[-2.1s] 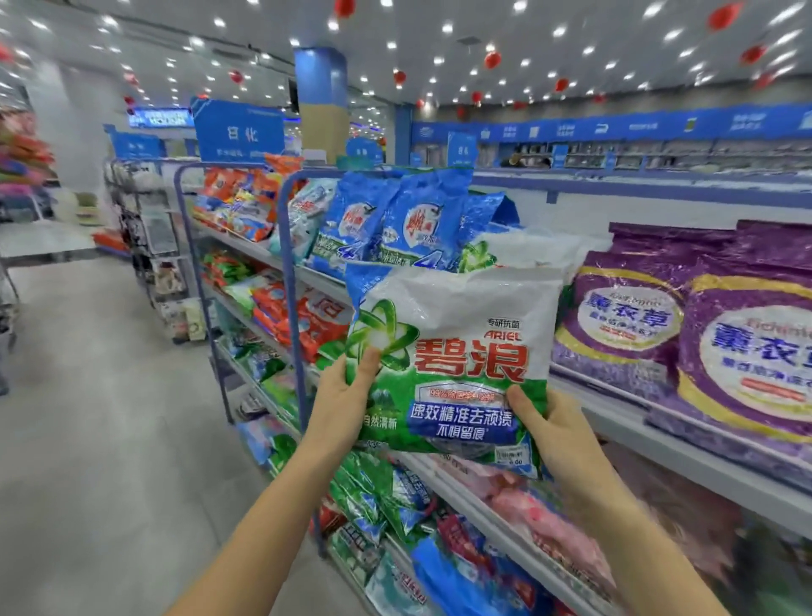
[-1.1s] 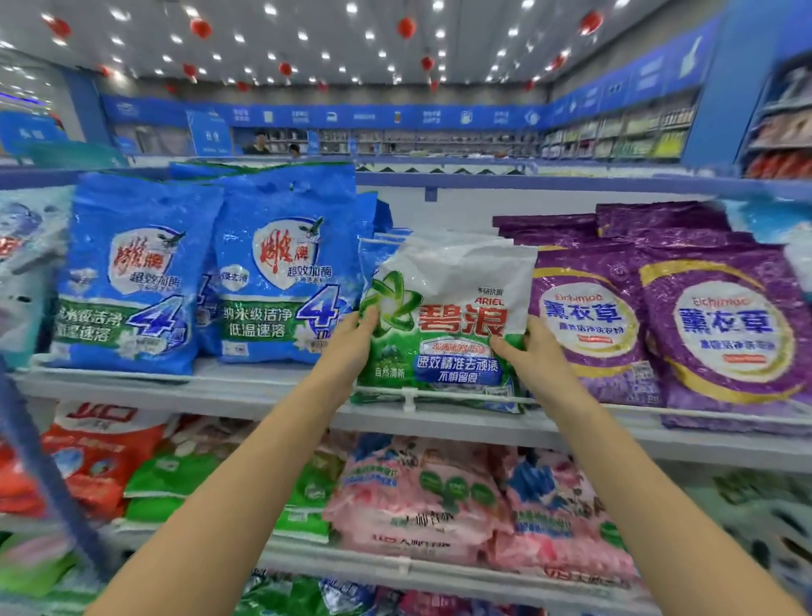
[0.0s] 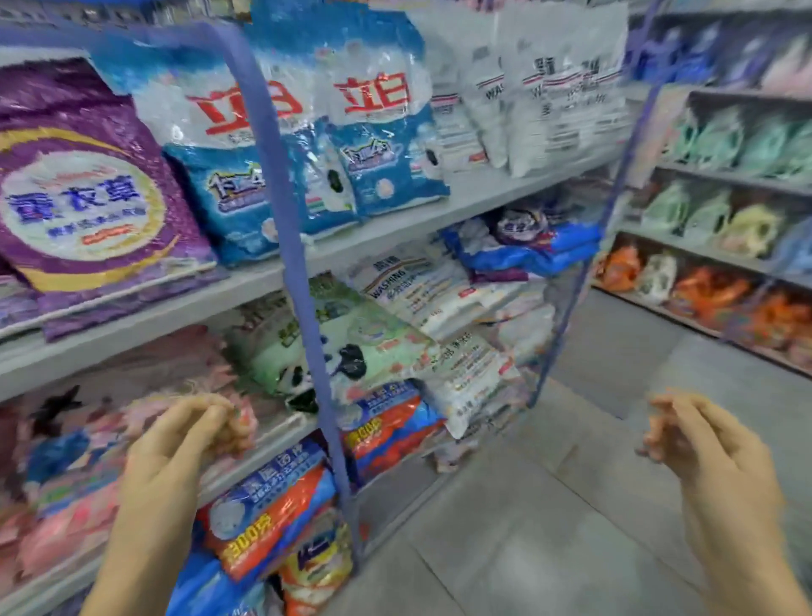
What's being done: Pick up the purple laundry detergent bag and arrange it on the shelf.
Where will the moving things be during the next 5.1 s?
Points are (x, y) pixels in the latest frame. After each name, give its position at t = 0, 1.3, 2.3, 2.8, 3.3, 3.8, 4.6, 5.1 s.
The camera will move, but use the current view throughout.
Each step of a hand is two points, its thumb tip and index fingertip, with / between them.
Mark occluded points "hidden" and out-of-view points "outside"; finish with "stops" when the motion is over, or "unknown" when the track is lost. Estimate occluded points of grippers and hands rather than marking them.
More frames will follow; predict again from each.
purple lavender detergent bag: (523, 226) (523, 226) (525, 221) (534, 247) (524, 248) (503, 236) (457, 272) (298, 357)
left hand: (216, 408)/(238, 413) (490, 252)/(494, 257) (534, 266)/(539, 268) (582, 253)/(536, 242) (553, 244)/(532, 242) (552, 238)/(532, 241) (536, 267)/(514, 274) (400, 371)/(367, 372)
right hand: (672, 396)/(641, 401) (671, 245)/(663, 248) (535, 220)/(532, 221) (548, 204)/(544, 206) (573, 187)/(547, 163) (535, 142)/(521, 151) (505, 163)/(502, 185) (423, 286)/(382, 283)

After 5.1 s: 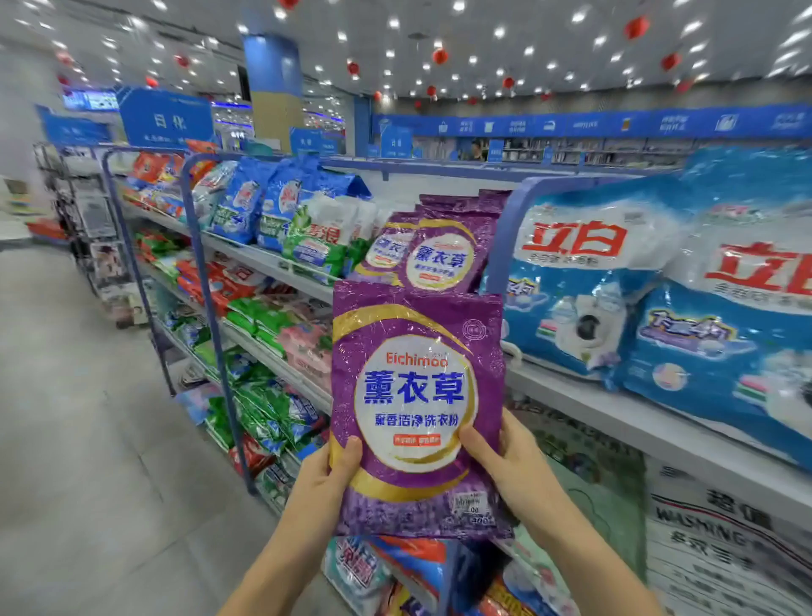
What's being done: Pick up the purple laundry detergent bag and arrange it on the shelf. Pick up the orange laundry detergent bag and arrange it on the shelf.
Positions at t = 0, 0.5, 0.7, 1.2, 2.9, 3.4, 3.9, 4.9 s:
purple lavender detergent bag: (416, 406) (338, 286) (354, 252) (379, 215) (376, 243) stops
left hand: (360, 441)/(381, 436) (293, 303)/(317, 307) (312, 263)/(330, 268) (348, 225)/(353, 222) (345, 254)/(355, 226) unknown
right hand: (456, 429)/(451, 400) (355, 299)/(361, 284) (363, 262)/(372, 252) (380, 225)/(391, 216) (368, 251)/(396, 229) unknown

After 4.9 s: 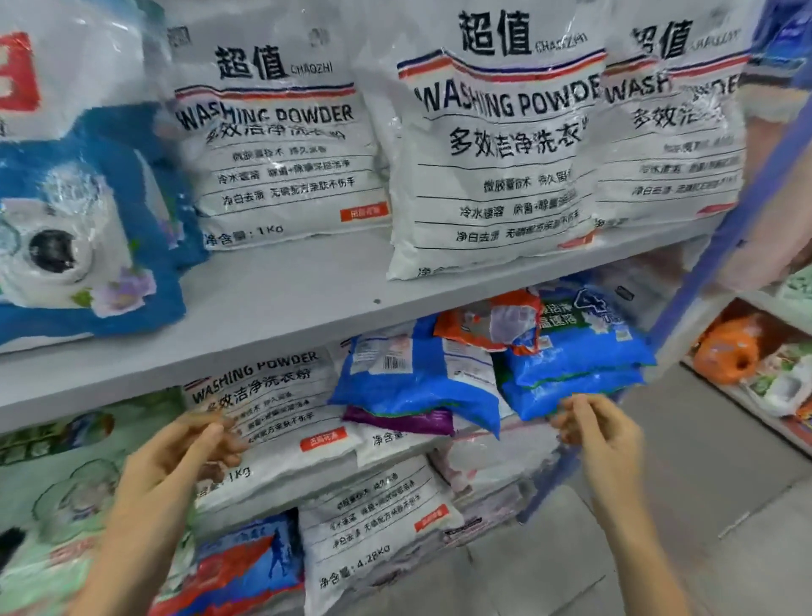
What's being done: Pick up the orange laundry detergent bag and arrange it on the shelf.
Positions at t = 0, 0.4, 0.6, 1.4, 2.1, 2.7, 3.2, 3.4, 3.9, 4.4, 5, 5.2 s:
orange Tide detergent bag: (492, 321) (505, 320) (507, 323) (527, 356) (514, 356) (423, 400) hidden hidden hidden hidden hidden hidden
left hand: (219, 424)/(236, 421) (276, 456)/(296, 445) (274, 483)/(291, 472) (451, 455)/(435, 437) (474, 377)/(440, 361) (351, 460)/(311, 420) unknown
right hand: (573, 400)/(559, 408) (460, 342)/(464, 342) (452, 334)/(461, 333) (558, 295)/(567, 333) (597, 233)/(549, 253) (466, 250)/(461, 265) unknown

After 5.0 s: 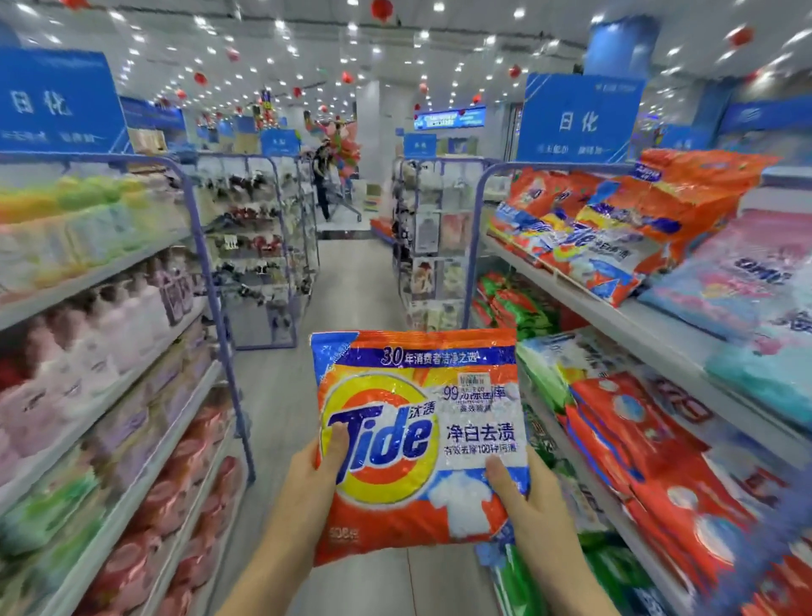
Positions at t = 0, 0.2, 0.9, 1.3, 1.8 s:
orange Tide detergent bag: (419, 439) (430, 359) (507, 239) (526, 215) (567, 201)
left hand: (348, 424)/(370, 430) (407, 366)/(396, 362) (482, 236)/(486, 240) (516, 209)/(522, 208) (557, 193)/(562, 191)
right hand: (486, 464)/(477, 438) (477, 374)/(475, 359) (525, 248)/(531, 240) (526, 222)/(542, 213) (578, 213)/(596, 188)

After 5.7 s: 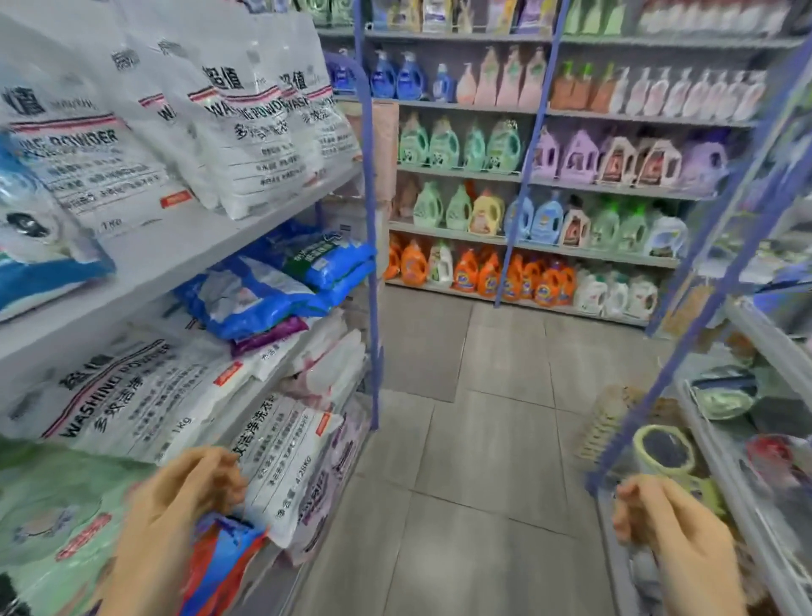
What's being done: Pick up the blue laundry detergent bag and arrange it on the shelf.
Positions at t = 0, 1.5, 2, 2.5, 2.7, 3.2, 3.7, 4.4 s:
blue detergent bag: (239, 298) (282, 277) (302, 232) (335, 227) (352, 216) (361, 211) (354, 206) (361, 197)
left hand: (217, 457)/(237, 465) (228, 343)/(240, 343) (299, 311)/(312, 315) (312, 293)/(330, 298) (321, 279)/(341, 284) (324, 257)/(319, 277) (309, 253)/(287, 257) (321, 248)/(292, 239)
right hand: (640, 476)/(618, 494) (245, 323)/(251, 310) (282, 252)/(299, 255) (325, 233)/(316, 238) (357, 246)/(348, 242) (358, 234)/(350, 244) (357, 237)/(354, 243) (334, 230)/(324, 229)

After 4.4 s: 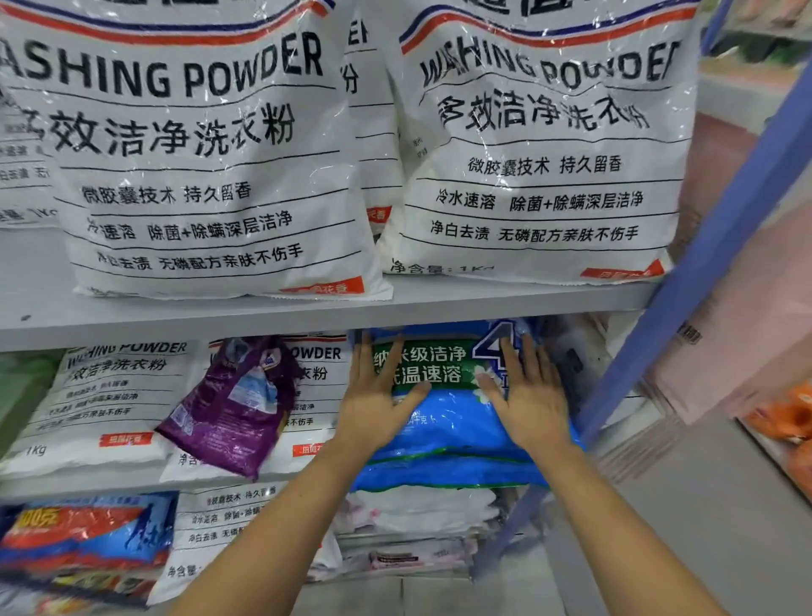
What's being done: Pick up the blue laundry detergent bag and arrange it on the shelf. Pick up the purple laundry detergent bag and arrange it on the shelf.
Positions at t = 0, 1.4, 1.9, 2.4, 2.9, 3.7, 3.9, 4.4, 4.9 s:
blue detergent bag: (450, 396) outside outside outside hidden hidden hidden hidden hidden
purple lavender detergent bag: (233, 406) (229, 387) outside outside outside outside outside outside outside
left hand: (425, 379)/(397, 329) outside outside outside unknown
right hand: (477, 369)/(505, 342) (215, 390)/(221, 378) outside outside outside unknown

